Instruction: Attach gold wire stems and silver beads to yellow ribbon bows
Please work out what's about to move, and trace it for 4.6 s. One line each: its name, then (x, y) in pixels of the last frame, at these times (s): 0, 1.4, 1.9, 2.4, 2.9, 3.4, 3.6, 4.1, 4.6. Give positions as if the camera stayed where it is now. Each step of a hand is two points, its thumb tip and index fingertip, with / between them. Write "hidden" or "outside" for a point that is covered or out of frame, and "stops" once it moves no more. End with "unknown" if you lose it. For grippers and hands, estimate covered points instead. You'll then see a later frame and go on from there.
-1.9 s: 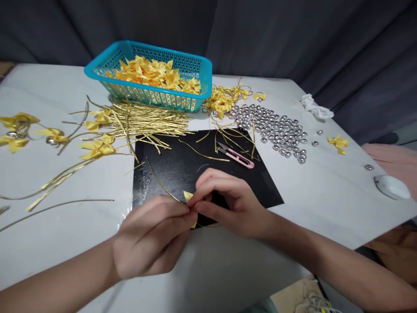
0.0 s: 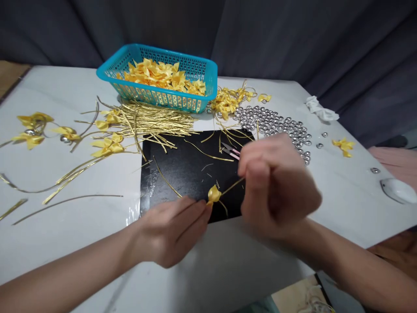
yellow ribbon bow: (213, 196) (191, 164) (202, 176) (211, 184) (202, 183) (201, 178) (199, 173) (200, 174) (198, 169)
thin gold thread: (232, 186) (209, 168) (224, 150) (224, 153) (208, 148) stops
pink thread snips: (231, 151) (231, 151) (231, 151) (231, 151) (231, 151) (231, 151) (228, 152) (246, 132) (222, 162)
left hand: (201, 217)/(207, 215) (190, 174)/(180, 179) (200, 176)/(193, 172) (203, 180)/(204, 175) (197, 181)/(197, 185) (199, 182)/(199, 173) (194, 175)/(196, 166) (195, 178)/(195, 163) (195, 175)/(194, 157)
right hand: (244, 169)/(233, 189) (225, 142)/(224, 156) (285, 83)/(276, 91) (225, 109)/(218, 118) (210, 112)/(209, 118) (216, 130)/(221, 132) (226, 156)/(233, 152) (255, 132)/(247, 137) (226, 168)/(224, 167)

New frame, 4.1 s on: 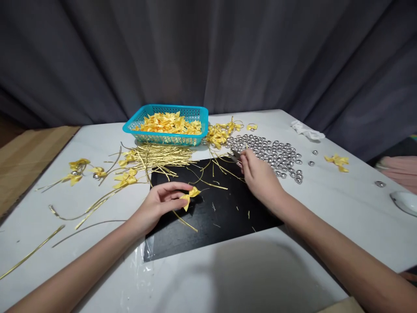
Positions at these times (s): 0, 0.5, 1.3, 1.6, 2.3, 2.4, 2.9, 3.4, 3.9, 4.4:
yellow ribbon bow: (190, 197) (190, 193) (192, 205) (194, 204) (196, 208) stops
thin gold thread: (201, 175) (201, 174) (198, 183) (197, 187) (216, 197) (225, 194) (234, 198) (230, 200) stops
pink thread snips: (237, 158) (217, 185) hidden hidden (226, 187) stops
left hand: (191, 201)/(192, 188) (190, 199)/(191, 183) (194, 206)/(195, 184) (195, 206)/(192, 176) (203, 218)/(208, 198) (220, 203)/(221, 187) (242, 178)/(236, 182) (234, 179)/(232, 188) (239, 187)/(237, 193) (236, 183)/(235, 189)
right hand: (240, 159)/(236, 163) (218, 191)/(218, 190) (184, 194)/(188, 201) (197, 168)/(196, 176) (237, 171)/(234, 173) (235, 178)/(233, 182) (235, 184)/(233, 189) (257, 158)/(255, 162) (239, 176)/(234, 174) (238, 181)/(233, 177)

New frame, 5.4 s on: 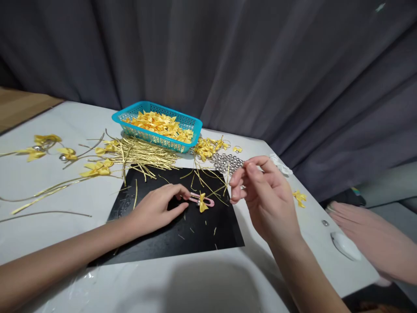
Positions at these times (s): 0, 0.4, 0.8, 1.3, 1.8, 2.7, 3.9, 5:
yellow ribbon bow: (203, 203) (204, 216) (182, 206) (184, 204) (187, 206) (188, 206) (191, 202) (190, 201)
thin gold thread: (218, 190) (218, 197) (213, 190) (211, 189) (213, 197) (211, 192) (223, 199) (195, 211)
silver bead: (202, 213) (200, 219) hidden hidden hidden hidden (192, 208) hidden
left hand: (186, 205)/(188, 200) (211, 226)/(212, 210) (194, 208)/(203, 203) (188, 205)/(197, 191) (188, 204)/(195, 201) (188, 208)/(188, 207) (190, 213)/(181, 207) (189, 208)/(186, 208)
right hand: (249, 161)/(248, 168) (243, 171)/(244, 173) (245, 165)/(249, 167) (239, 165)/(244, 167) (237, 167)/(240, 170) (237, 166)/(241, 169) (275, 188)/(283, 185) (206, 207)/(198, 209)

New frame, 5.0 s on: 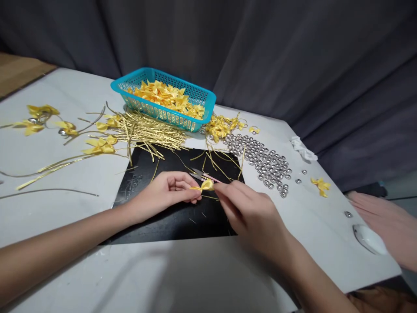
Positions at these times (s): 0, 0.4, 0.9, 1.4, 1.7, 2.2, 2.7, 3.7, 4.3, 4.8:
thin gold thread: (210, 197) (207, 200) (207, 206) (208, 204) (207, 204) (204, 206) (203, 208) hidden hidden hidden
left hand: (203, 193)/(199, 194) (203, 198)/(197, 199) (203, 199)/(197, 200) (202, 200)/(196, 200) (203, 201)/(197, 200) (203, 200)/(195, 201) (201, 200)/(191, 203) (202, 193)/(201, 186) (200, 188)/(200, 189) (200, 189)/(203, 192)
right hand: (224, 194)/(213, 195) (220, 199)/(208, 203) (217, 200)/(208, 205) (219, 196)/(209, 204) (217, 198)/(208, 206) (217, 206)/(213, 219) (212, 203)/(206, 211) (209, 193)/(199, 196) (206, 193)/(201, 196) (204, 195)/(203, 200)

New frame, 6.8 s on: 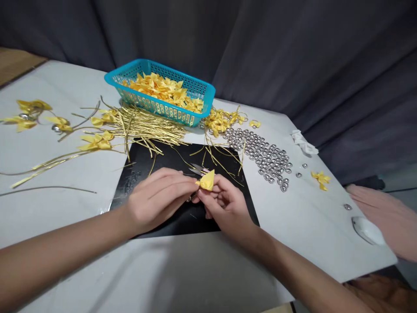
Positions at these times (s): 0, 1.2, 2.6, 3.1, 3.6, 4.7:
left hand: (191, 191)/(198, 190) (192, 199)/(205, 192) (190, 186)/(201, 180) (193, 189)/(203, 186) stops
right hand: (198, 191)/(201, 191) (212, 179)/(206, 189) (203, 186)/(199, 185) (204, 188)/(196, 194) (205, 176)/(203, 186) (233, 130)/(247, 120)

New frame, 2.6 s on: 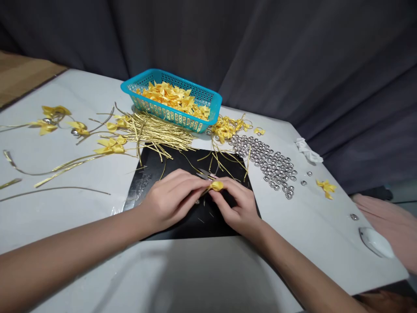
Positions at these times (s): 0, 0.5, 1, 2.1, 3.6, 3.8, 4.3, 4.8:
yellow ribbon bow: (216, 185) (219, 193) (215, 189) (217, 189) (207, 186) (205, 181) (201, 175) (209, 184)
thin gold thread: hidden hidden hidden (232, 175) hidden hidden (224, 181) (221, 201)
silver bead: hidden hidden hidden hidden (209, 190) (210, 184) (206, 176) (214, 181)
left hand: (201, 191)/(211, 186) (203, 194)/(214, 191) (205, 197)/(213, 192) (206, 197)/(213, 193) (208, 187)/(208, 185) (207, 182)/(207, 180) (203, 177)/(203, 173) (209, 192)/(212, 178)
right hand: (213, 191)/(209, 190) (214, 193)/(206, 199) (215, 182)/(213, 192) (244, 140)/(260, 132) (208, 184)/(212, 197) (214, 185)/(214, 193) (235, 174)/(233, 174) (214, 181)/(213, 185)

